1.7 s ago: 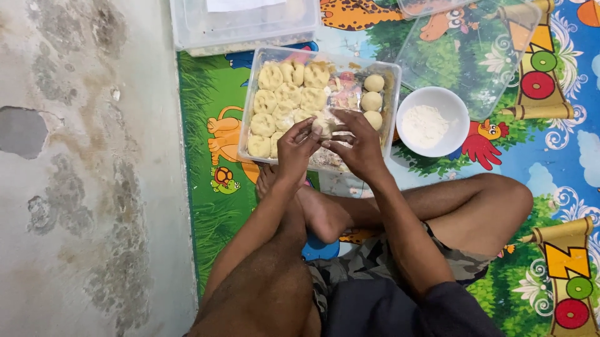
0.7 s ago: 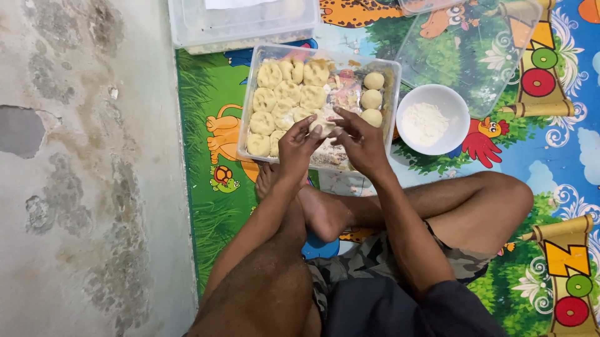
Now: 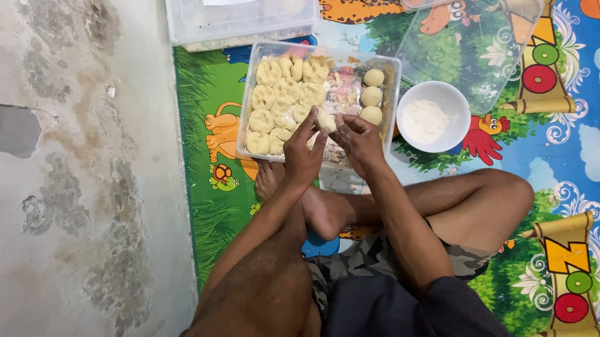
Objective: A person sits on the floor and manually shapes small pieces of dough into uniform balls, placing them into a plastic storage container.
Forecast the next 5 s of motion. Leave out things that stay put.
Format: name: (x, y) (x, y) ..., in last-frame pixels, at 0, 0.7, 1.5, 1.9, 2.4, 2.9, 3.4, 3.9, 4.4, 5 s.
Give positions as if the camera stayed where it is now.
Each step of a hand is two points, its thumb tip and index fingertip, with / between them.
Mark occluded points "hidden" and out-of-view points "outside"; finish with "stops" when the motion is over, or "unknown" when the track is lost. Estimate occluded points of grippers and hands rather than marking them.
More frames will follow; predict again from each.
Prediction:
pale dough piece: (325, 122) (326, 116) (327, 121) (327, 126) (409, 105) (413, 125) (423, 117) (431, 122) (422, 128) (426, 114)
left hand: (325, 130)/(315, 109) (331, 130)/(312, 109) (333, 134)/(316, 115) (330, 137)/(327, 112) (318, 130)/(313, 115) (319, 132)/(316, 120) (320, 132)/(317, 121) stops
right hand: (340, 120)/(336, 118) (340, 127)/(337, 114) (339, 123)/(336, 117) (339, 126)/(338, 122) (421, 107)/(418, 97) (418, 132)/(416, 127) (431, 122)/(431, 110) (438, 123)/(438, 108) (443, 114)/(440, 105) (430, 114)/(430, 104)

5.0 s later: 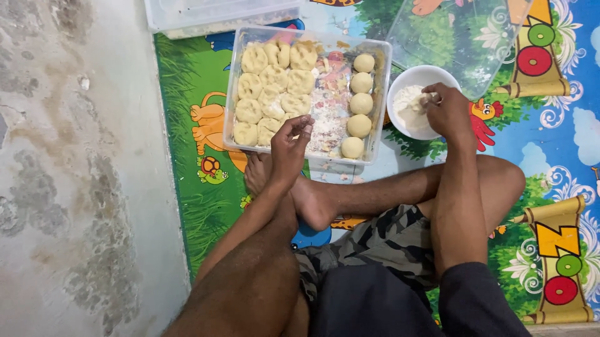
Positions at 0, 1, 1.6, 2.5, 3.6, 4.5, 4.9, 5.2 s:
pale dough piece: (421, 103) (413, 111) (407, 109) (406, 109) (413, 116) (423, 98) (415, 99) (431, 90)
left hand: (309, 128)/(309, 118) (310, 130)/(310, 120) (313, 131)/(314, 123) (312, 134)/(314, 126) stops
right hand: (425, 104)/(424, 93) (417, 112)/(418, 106) (405, 112)/(410, 98) (407, 116)/(408, 98) (414, 128)/(413, 102) (417, 100)/(417, 90) (405, 105)/(415, 92) (423, 90)/(434, 86)

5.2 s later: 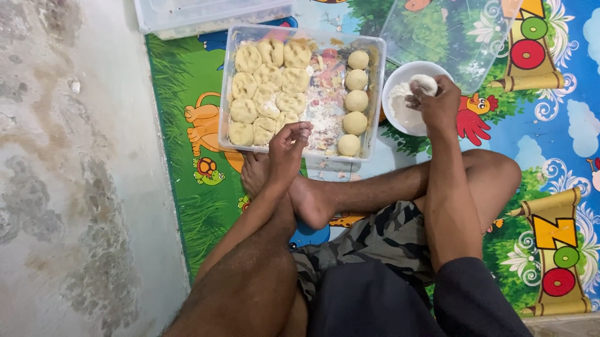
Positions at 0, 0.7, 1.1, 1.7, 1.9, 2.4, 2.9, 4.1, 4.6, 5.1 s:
pale dough piece: (424, 84) (421, 90) (416, 89) (421, 93) (422, 94) (421, 94) (432, 87) (317, 121) (305, 120) (304, 123)
left hand: (307, 132)/(309, 125) (306, 132)/(308, 125) (306, 132)/(309, 126) (306, 131)/(309, 125) (307, 133)/(309, 126) (306, 131)/(309, 126) (307, 132)/(310, 125) (316, 130)/(309, 112) (307, 121)/(296, 112) (309, 122)/(306, 116)
right hand: (416, 84)/(426, 80) (407, 99)/(413, 92) (409, 82)/(409, 93) (409, 99)/(418, 97) (409, 101)/(422, 88) (443, 66)/(418, 93) (422, 78)/(421, 88) (317, 121)/(317, 117) (315, 121)/(326, 101) (320, 119)/(320, 112)

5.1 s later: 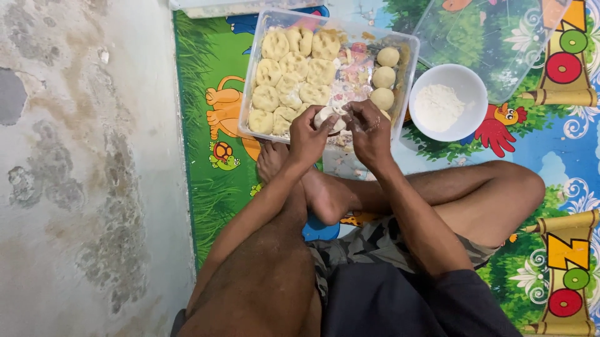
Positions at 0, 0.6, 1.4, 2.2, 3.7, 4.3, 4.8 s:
right hand: (346, 114)/(346, 107) (338, 118)/(344, 108) (346, 120)/(348, 113) (338, 126)/(344, 117) stops

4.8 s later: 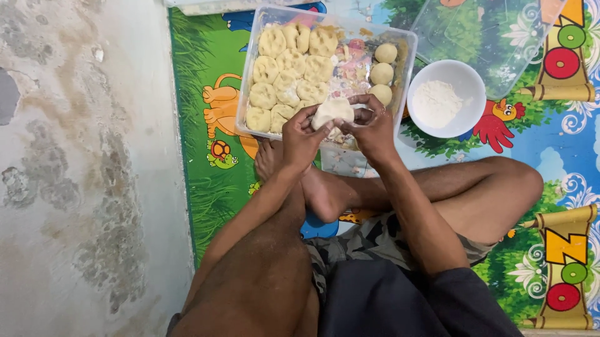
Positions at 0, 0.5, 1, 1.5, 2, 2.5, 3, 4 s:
pale dough piece: (334, 113) (328, 110) (330, 116) (332, 123) (324, 120) (329, 120) (329, 130) (336, 130)
left hand: (332, 123)/(320, 105) (325, 115)/(309, 104) (334, 123)/(327, 108) (336, 128)/(331, 115) (331, 120)/(322, 108) (329, 126)/(323, 103) (330, 132)/(327, 120) (322, 124)/(327, 120)
right hand: (336, 120)/(348, 101) (327, 124)/(346, 88) (339, 118)/(350, 94) (341, 116)/(344, 110) (337, 119)/(347, 100) (342, 117)/(348, 105) (338, 124)/(341, 117) (338, 118)/(340, 115)

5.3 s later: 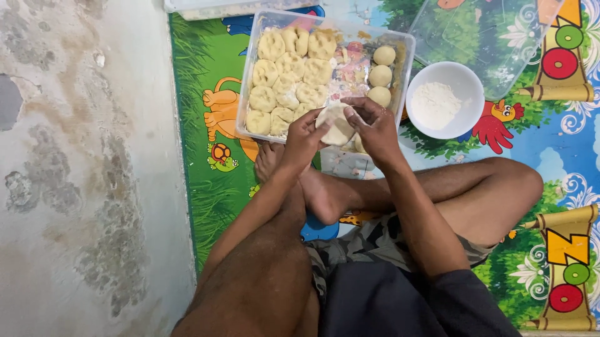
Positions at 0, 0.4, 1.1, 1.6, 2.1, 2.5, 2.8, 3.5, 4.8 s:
pale dough piece: (336, 124) (336, 123) (336, 119) (326, 110) (330, 115) (331, 115) (344, 101) (331, 105) (345, 117)
left hand: (327, 121)/(329, 110) (333, 122)/(331, 110) (330, 124)/(329, 115) (324, 106)/(323, 94) (317, 101)/(326, 104) (318, 104)/(327, 106) (338, 116)/(331, 103) (323, 113)/(323, 106) (334, 120)/(336, 110)
right hand: (344, 110)/(343, 103) (346, 114)/(345, 107) (342, 115)/(350, 103) (330, 124)/(329, 120) (336, 117)/(348, 100) (334, 123)/(346, 94) (343, 114)/(350, 103) (337, 122)/(346, 100) (350, 121)/(348, 113)

